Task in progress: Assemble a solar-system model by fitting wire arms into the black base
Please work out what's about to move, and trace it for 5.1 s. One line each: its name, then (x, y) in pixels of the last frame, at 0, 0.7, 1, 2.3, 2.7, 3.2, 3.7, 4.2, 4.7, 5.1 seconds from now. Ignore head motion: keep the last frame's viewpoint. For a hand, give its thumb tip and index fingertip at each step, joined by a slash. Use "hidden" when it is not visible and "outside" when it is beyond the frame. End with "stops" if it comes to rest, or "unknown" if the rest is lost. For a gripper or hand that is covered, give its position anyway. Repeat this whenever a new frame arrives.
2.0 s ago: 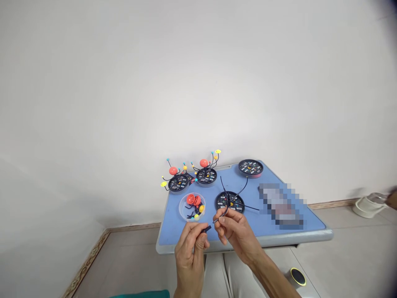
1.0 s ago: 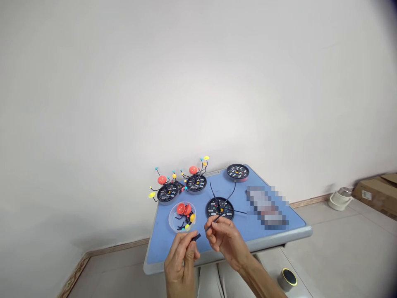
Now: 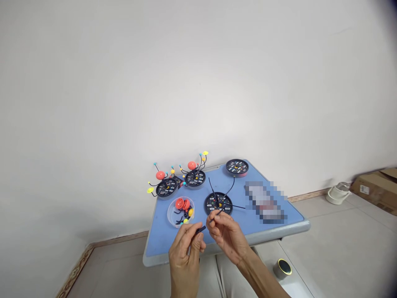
short black connector sleeve: (201, 229) (201, 231) (202, 231) (204, 235) (211, 231) (215, 194) (217, 199) (215, 201) (217, 205) (217, 205)
curved black wire arm: (218, 214) (217, 219) (218, 218) (221, 223) (228, 225) (225, 198) (222, 202) (220, 205) (220, 211) (220, 211)
left hand: (201, 232)/(205, 224) (202, 234)/(205, 227) (202, 233)/(205, 227) (204, 238)/(209, 230) (212, 231)/(216, 225) (213, 193)/(216, 190) (215, 198)/(222, 197) (210, 204)/(213, 197) (184, 211)/(189, 208) (175, 208)/(183, 206)
right hand: (214, 216)/(214, 217) (213, 220)/(210, 223) (213, 220)/(209, 223) (213, 226)/(210, 230) (218, 224)/(216, 231) (223, 197)/(219, 197) (220, 205)/(215, 202) (226, 209)/(218, 203) (192, 217)/(190, 228) (184, 216)/(181, 217)

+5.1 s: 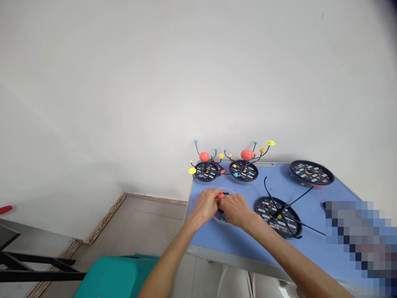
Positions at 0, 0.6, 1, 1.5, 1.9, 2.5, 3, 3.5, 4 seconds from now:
long black connector sleeve: hidden (234, 193) (234, 190) (238, 191) (237, 195) (236, 197) (236, 199) (236, 201) (235, 205)
curved black wire arm: hidden hidden hidden hidden (224, 195) hidden hidden (228, 198) (239, 211)
right hand: (227, 210)/(222, 209) (234, 191)/(236, 200) (234, 188)/(236, 196) (237, 189)/(238, 196) (238, 193)/(235, 190) (242, 199)/(234, 201) (244, 195)/(234, 195) (248, 195)/(237, 194) (237, 208)/(231, 206)

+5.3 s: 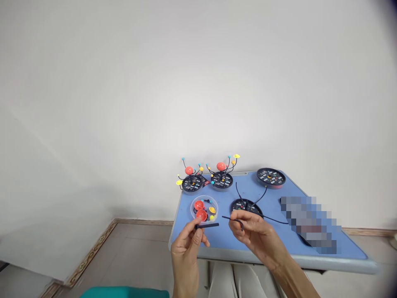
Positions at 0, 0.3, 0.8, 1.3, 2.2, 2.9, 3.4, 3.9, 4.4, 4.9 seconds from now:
long black connector sleeve: (208, 225) (220, 223) (228, 219) (229, 212) (233, 225) (232, 223) (232, 224) (233, 224) (236, 229) (239, 234)
curved black wire arm: (232, 219) (251, 213) (262, 209) (258, 210) (261, 214) (258, 216) (257, 215) (256, 214) (255, 222) (257, 229)
left hand: (200, 227)/(200, 219) (212, 228)/(211, 220) (223, 225)/(219, 218) (226, 218)/(222, 213) (228, 229)/(229, 224) (227, 226)/(227, 223) (226, 227)/(226, 224) (228, 229)/(227, 223) (228, 230)/(228, 226) (231, 234)/(232, 232)
right hand: (241, 219)/(231, 217) (255, 216)/(246, 216) (266, 207)/(258, 211) (265, 211)/(257, 207) (258, 212)/(255, 220) (258, 214)/(260, 228) (258, 214)/(260, 228) (259, 214)/(256, 224) (255, 221)/(256, 233) (252, 224)/(253, 235)

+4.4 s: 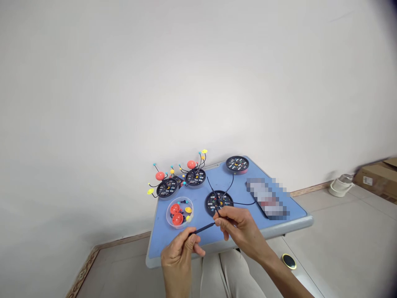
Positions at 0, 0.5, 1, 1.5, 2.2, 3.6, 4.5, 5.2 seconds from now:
long black connector sleeve: (204, 228) (207, 233) (219, 234) (218, 199) (218, 191) (220, 195) stops
curved black wire arm: (218, 217) (221, 223) (236, 220) (231, 185) (224, 179) (223, 183) stops
left hand: (194, 234)/(196, 228) (198, 236)/(201, 233) (214, 236)/(217, 232) (220, 202)/(222, 197) (217, 193)/(220, 193) (167, 224)/(172, 219) (171, 228)/(176, 222) (171, 227)/(175, 223)
right hand: (217, 217)/(218, 228) (215, 221)/(217, 231) (226, 222)/(225, 229) (221, 190)/(222, 196) (217, 185)/(221, 189) (177, 211)/(175, 217) (177, 211)/(181, 213) (178, 209)/(178, 210)

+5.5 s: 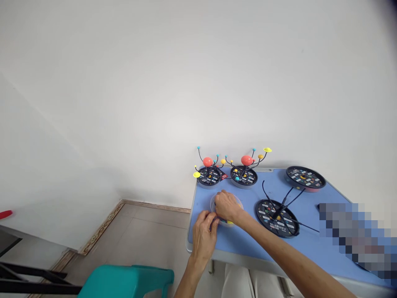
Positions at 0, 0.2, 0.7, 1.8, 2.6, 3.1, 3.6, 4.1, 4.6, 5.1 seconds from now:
curved black wire arm: hidden (222, 189) (274, 221) (331, 260) (335, 253) (351, 264) (334, 250) (340, 254) (339, 260) (344, 244)
short black connector sleeve: hidden hidden hidden (294, 257) (319, 269) (295, 249) (290, 248) (295, 251) (308, 261) (339, 250)
left hand: (215, 219)/(220, 217) (215, 213)/(217, 205) (219, 208)/(227, 209) (289, 258)/(277, 240) (307, 267)/(301, 255) (292, 249)/(280, 237) (287, 251)/(275, 239) (293, 253)/(279, 242) (308, 262)/(291, 250) (298, 239)/(282, 221)
right hand: (219, 205)/(217, 205) (230, 191)/(227, 196) (284, 223)/(276, 227) (330, 253)/(317, 251) (334, 243)/(316, 232) (373, 273)/(331, 252) (335, 247)/(318, 251) (336, 250)/(324, 258) (332, 253)/(317, 263) (332, 249)/(319, 250)

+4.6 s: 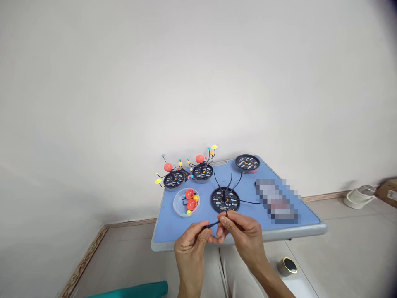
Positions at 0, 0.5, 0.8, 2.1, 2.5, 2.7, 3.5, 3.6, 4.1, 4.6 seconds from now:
curved black wire arm: (223, 219) (233, 208) hidden (223, 192) (224, 193) (223, 196) (223, 196) (223, 196) (223, 196) hidden
short black connector sleeve: (210, 226) (227, 212) hidden (221, 192) (222, 198) (223, 200) (223, 200) (223, 200) (223, 200) hidden
left hand: (211, 227)/(209, 223) (214, 213)/(210, 204) (216, 205)/(218, 200) (221, 191)/(221, 193) (217, 199)/(212, 196) (187, 203)/(189, 202) (185, 204)/(185, 205) (185, 206)/(184, 206) (178, 199)/(178, 200) (177, 201)/(182, 203)
right hand: (220, 216)/(218, 226) (228, 213)/(223, 216) (221, 211)/(212, 203) (228, 191)/(226, 198) (227, 192)/(225, 197) (229, 188)/(226, 186) (209, 229)/(207, 240) (206, 234)/(206, 246) (191, 220)/(188, 224) (192, 198)/(191, 204)

